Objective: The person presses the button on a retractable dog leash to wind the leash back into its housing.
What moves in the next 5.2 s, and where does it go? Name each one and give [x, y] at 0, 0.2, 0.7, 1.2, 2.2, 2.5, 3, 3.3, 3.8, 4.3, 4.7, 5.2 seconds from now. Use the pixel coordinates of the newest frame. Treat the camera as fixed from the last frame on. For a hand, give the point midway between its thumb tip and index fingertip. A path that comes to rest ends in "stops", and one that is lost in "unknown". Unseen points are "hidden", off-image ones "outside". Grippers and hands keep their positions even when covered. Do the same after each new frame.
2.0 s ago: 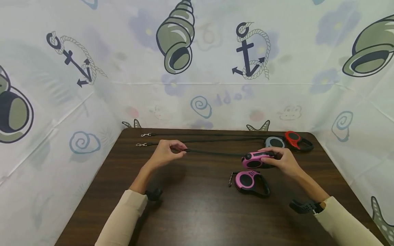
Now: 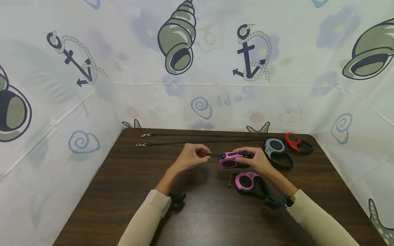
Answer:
left hand: [204, 156] [207, 157] [211, 157] [217, 155] [219, 156] [220, 157] [220, 159] [219, 159] [210, 157] [191, 151] [169, 146] [152, 144]
right hand: [229, 155] [228, 156] [228, 156] [232, 153] [237, 154] [239, 154] [239, 156] [240, 156] [244, 156] [257, 153] [264, 156] [267, 160]

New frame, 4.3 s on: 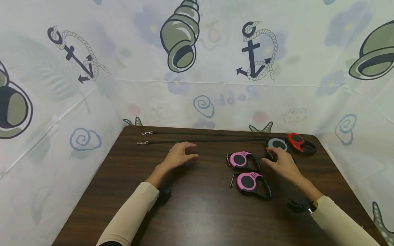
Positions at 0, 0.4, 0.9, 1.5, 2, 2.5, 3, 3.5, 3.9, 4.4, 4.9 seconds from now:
grey retractable dog leash: [278, 146] [278, 146] [278, 153] [278, 151] [277, 151] [275, 152] [277, 151] [278, 152] [280, 154] [282, 155] [287, 154]
left hand: [193, 151] [171, 145] [153, 143] [149, 141] [147, 142] [146, 144] [146, 145] [144, 145] [143, 145] [140, 143] [139, 144]
right hand: [259, 154] [267, 157] [269, 161] [274, 158] [272, 155] [270, 154] [272, 153] [274, 153] [276, 154] [279, 154] [282, 153]

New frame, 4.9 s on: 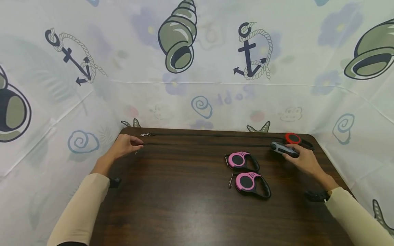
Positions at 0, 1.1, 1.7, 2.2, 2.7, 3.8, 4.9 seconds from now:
grey retractable dog leash: [285, 150] [291, 155] [297, 161] [297, 162] [296, 161] [289, 163] [277, 163]
left hand: [138, 145] [135, 147] [134, 150] [133, 151] [132, 150] [138, 150] [145, 152]
right hand: [280, 150] [290, 151] unknown

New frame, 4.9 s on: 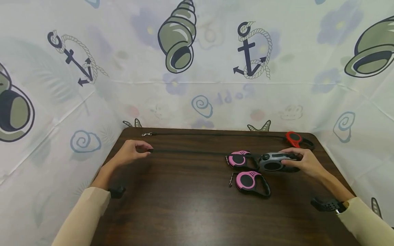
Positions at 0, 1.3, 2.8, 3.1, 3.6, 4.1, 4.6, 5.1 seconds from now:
grey retractable dog leash: [277, 162] [263, 166] [248, 166] [244, 166] [238, 165] [231, 165] [224, 165] [217, 164]
left hand: [146, 151] [160, 154] [168, 155] [170, 156] [175, 157] [180, 158] [187, 160] [193, 160]
right hand: [276, 157] [262, 162] [246, 161] [242, 162] [236, 161] [229, 160] [222, 160] [215, 159]

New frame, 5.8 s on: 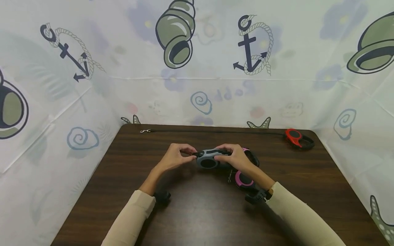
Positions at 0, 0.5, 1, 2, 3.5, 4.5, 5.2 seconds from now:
grey retractable dog leash: [212, 159] [210, 157] [208, 154] stops
left hand: [191, 155] [190, 155] [189, 151] [187, 149] [177, 145] [151, 134] [150, 135]
right hand: [209, 154] [207, 151] [206, 146] [204, 146] [223, 145] [263, 142] [284, 143]

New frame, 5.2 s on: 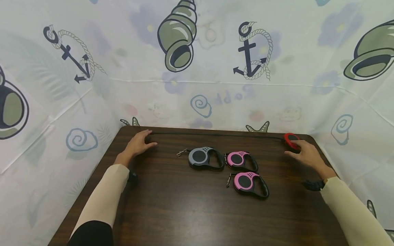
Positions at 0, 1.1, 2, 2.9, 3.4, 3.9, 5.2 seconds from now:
left hand: [149, 137] [148, 139] [144, 140] [141, 143] [141, 144] [140, 146] [134, 140]
right hand: [282, 147] [289, 151] [289, 152] [291, 152] [292, 151] [292, 149] [296, 143]

